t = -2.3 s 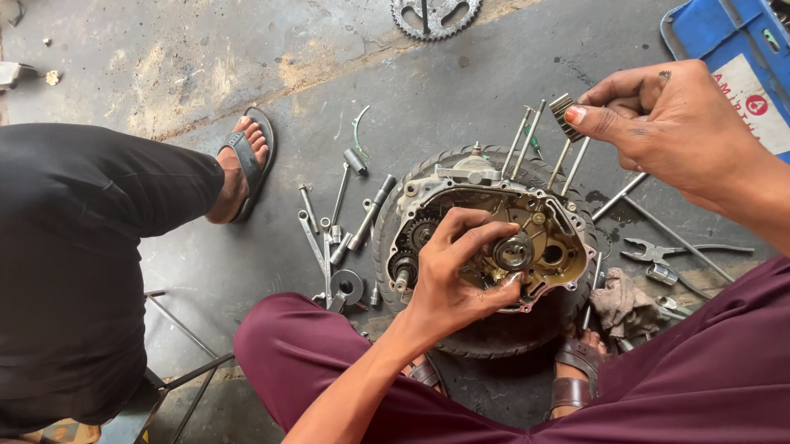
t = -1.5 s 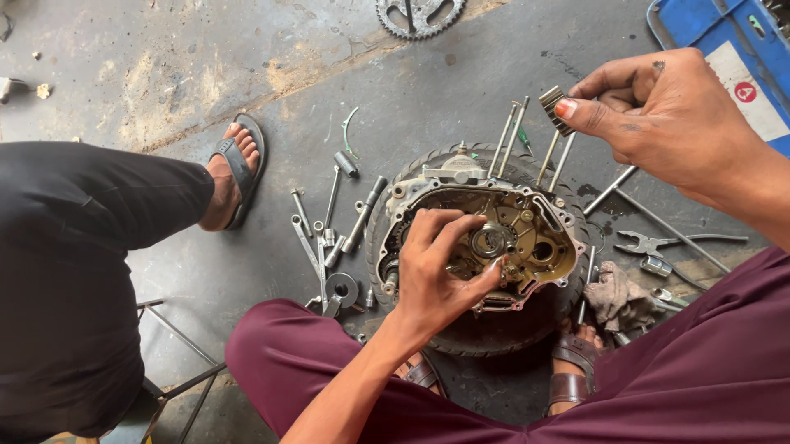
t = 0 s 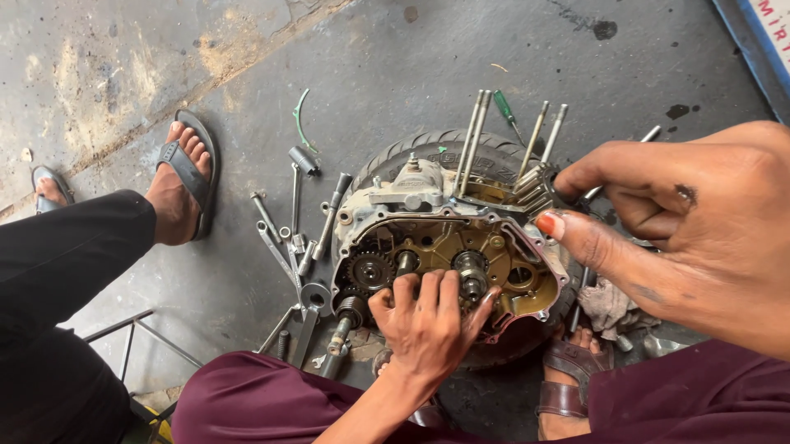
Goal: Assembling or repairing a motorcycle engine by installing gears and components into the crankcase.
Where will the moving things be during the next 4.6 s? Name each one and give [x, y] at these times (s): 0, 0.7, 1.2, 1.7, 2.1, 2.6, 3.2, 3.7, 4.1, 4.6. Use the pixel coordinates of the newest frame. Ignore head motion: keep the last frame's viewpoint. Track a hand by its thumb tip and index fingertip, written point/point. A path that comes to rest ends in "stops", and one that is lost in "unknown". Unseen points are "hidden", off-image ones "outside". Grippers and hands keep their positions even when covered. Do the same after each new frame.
small toothed steel gear: [538, 192] [546, 187] [543, 193] [545, 202] [548, 204] [544, 196] [548, 168] [545, 167] [540, 175] [535, 174]
steel spacer collar: [469, 269] [475, 269] [472, 270] [470, 273] [470, 275] [474, 274] [480, 306] [487, 293] [479, 283] [478, 275]
left hand: [490, 290]/[450, 273] [491, 300]/[461, 266] [481, 286]/[454, 264] [481, 287]/[454, 263] [481, 295]/[457, 262] [487, 297]/[461, 268] [480, 334]/[451, 281] [489, 317]/[476, 289] [477, 306]/[476, 259] [474, 303]/[480, 254]
right hand: [547, 233]/[568, 194] [548, 224]/[572, 186] [554, 236]/[567, 192] [553, 246]/[566, 200] [562, 251]/[571, 207] [552, 237]/[569, 194] [557, 197]/[575, 168] [558, 203]/[578, 171] [551, 217]/[569, 174] [546, 208]/[565, 170]

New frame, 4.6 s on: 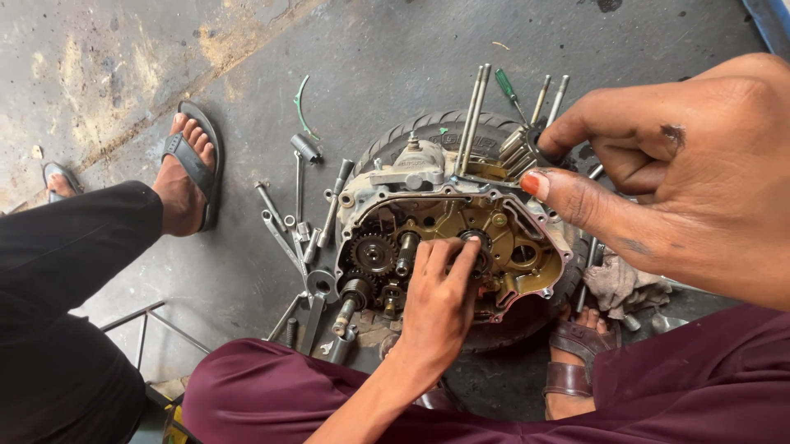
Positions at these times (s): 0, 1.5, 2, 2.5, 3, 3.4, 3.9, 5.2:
small toothed steel gear: [521, 153] [514, 220] [501, 211] [493, 197] [491, 198] [505, 191] [490, 199] [484, 202]
left hand: [470, 286]/[474, 237] [363, 273]/[287, 229] [297, 294]/[264, 257] [271, 297]/[264, 252] [285, 286]/[276, 246] [294, 276]/[284, 238] [299, 276]/[290, 238] [316, 266]/[299, 230]
right hand: [532, 187]/[552, 147] [547, 246]/[534, 226] [531, 246]/[501, 217] [503, 229]/[478, 178] [499, 225]/[475, 177] [516, 220]/[493, 167] [490, 228]/[507, 187] [489, 226]/[494, 183]

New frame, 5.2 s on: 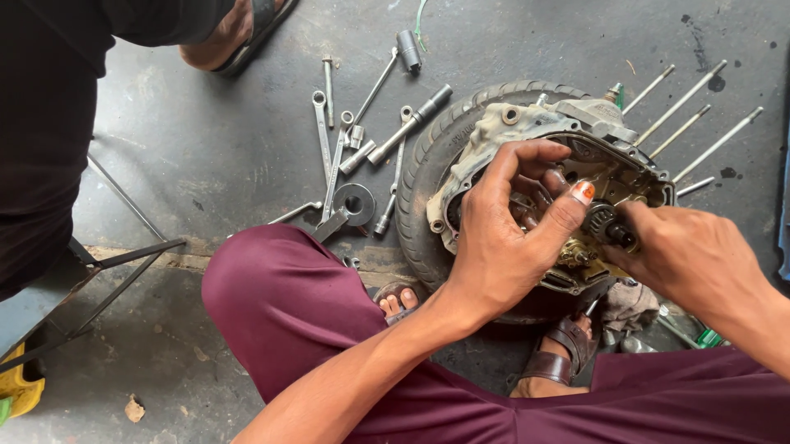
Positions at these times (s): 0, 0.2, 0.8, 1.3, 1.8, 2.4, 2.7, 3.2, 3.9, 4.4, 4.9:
small toothed steel gear: [616, 229] [630, 236] [585, 200] [527, 165] [532, 150] [529, 155] [530, 147] [512, 143] [481, 135] [484, 141] [502, 154]
steel spacer collar: hidden hidden hidden [605, 223] [606, 197] [594, 189] hidden hidden [623, 224] [596, 226] [589, 212]
left hand: [583, 199]/[564, 155] [582, 198]/[563, 154] [578, 185]/[600, 181] [517, 137]/[537, 132] [525, 116]/[539, 123] [526, 120]/[538, 132] [529, 110]/[541, 122] [509, 106]/[512, 108] [469, 113]/[495, 110] [475, 117]/[497, 115] [496, 117]/[513, 119]
right hand: [610, 251]/[637, 218] [613, 262]/[639, 226] [643, 233]/[660, 186] [601, 247]/[610, 197] [596, 207]/[604, 180] [602, 193]/[601, 174] unknown

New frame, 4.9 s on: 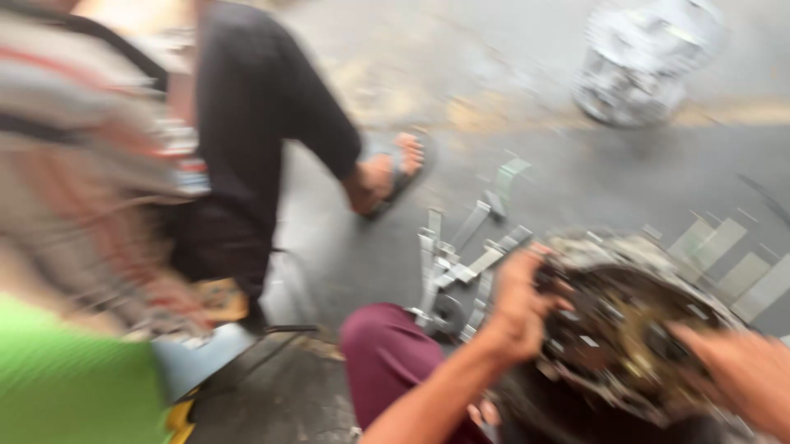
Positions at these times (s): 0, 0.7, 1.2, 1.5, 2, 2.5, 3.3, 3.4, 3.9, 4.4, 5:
small toothed steel gear: [548, 276] [564, 275] [561, 275] [558, 274] [538, 276] [536, 269] [536, 269] [535, 270] [545, 270] [532, 262] [510, 252]
steel spacer collar: [667, 342] [700, 339] [693, 336] [688, 337] [648, 336] [658, 338] [660, 338] [666, 341] [677, 346] stops
left hand: [538, 249]/[553, 251] [554, 250]/[572, 256] [549, 251]/[566, 256] [548, 250]/[566, 256] [527, 258]/[544, 255] [525, 252]/[544, 252] [524, 252]/[541, 251] [524, 252]/[541, 251] [545, 262]/[556, 258] [537, 254]/[544, 245] [520, 246]/[517, 236]
right hand: [683, 375]/[673, 325] [699, 349]/[701, 311] [691, 355]/[692, 316] [694, 356]/[691, 316] [674, 370]/[647, 317] [666, 367]/[650, 312] [656, 366]/[672, 322] [665, 373]/[673, 322] [696, 375]/[675, 321] [693, 375]/[686, 321] [692, 376]/[688, 321]

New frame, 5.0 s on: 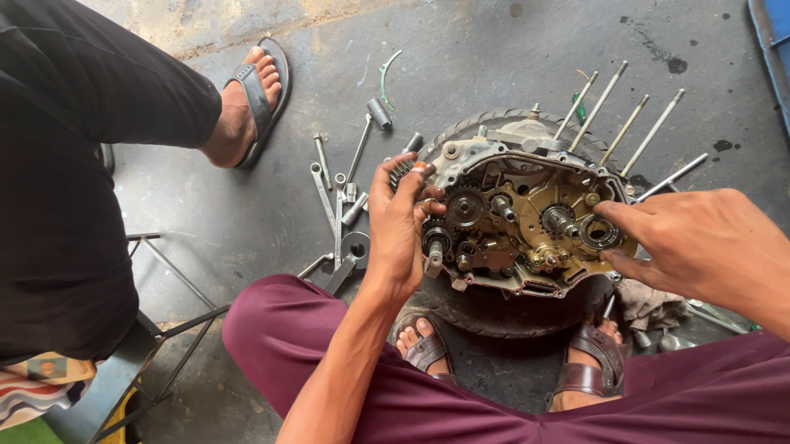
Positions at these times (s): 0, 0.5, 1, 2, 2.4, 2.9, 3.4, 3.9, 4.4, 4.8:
small toothed steel gear: [409, 180] [406, 180] [419, 182] [418, 185] [419, 186] [419, 186] [421, 184] [495, 190] [586, 212] [589, 226]
steel spacer collar: [600, 231] [594, 232] [582, 239] [567, 225] [568, 225] [566, 226] [633, 201] [624, 213] [606, 221] [599, 227]
left hand: [417, 172]/[415, 157] [399, 170]/[407, 152] [408, 172]/[418, 161] [409, 175]/[420, 163] [411, 176]/[423, 163] [408, 176]/[421, 163] [416, 176]/[425, 164] [502, 187]/[500, 164] [579, 211]/[591, 187] [572, 229]/[590, 203]
right hand: [611, 262]/[605, 205] [608, 263]/[602, 208] [608, 259]/[565, 212] [575, 253]/[581, 209] [574, 250]/[580, 210] [567, 255]/[587, 219] [627, 236]/[647, 189] [621, 246]/[649, 193] [593, 252]/[619, 194] [586, 260]/[605, 195]

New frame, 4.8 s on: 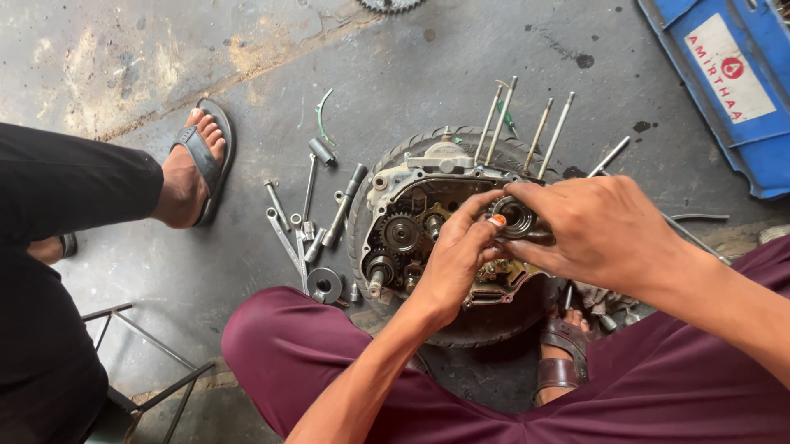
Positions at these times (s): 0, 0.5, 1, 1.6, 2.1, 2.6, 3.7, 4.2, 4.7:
small toothed steel gear: [507, 216] [544, 218] [570, 235] [512, 221] [511, 219] [519, 221] [556, 210] [557, 214] [557, 216]
steel spacer collar: [513, 216] [566, 208] [589, 240] [653, 187] [652, 183] [657, 179] hidden hidden hidden
left hand: [494, 221]/[508, 192] [467, 195]/[498, 175] [484, 214]/[483, 173] [494, 237]/[516, 192] [490, 235]/[512, 191] [498, 239]/[519, 192] [514, 207]/[531, 195] [504, 199]/[515, 191] [499, 201]/[510, 189]
right hand: [509, 248]/[512, 185] [559, 243]/[546, 201] [582, 277]/[575, 213] [729, 186]/[594, 212] [739, 165]/[595, 217] [725, 167]/[599, 203] unknown

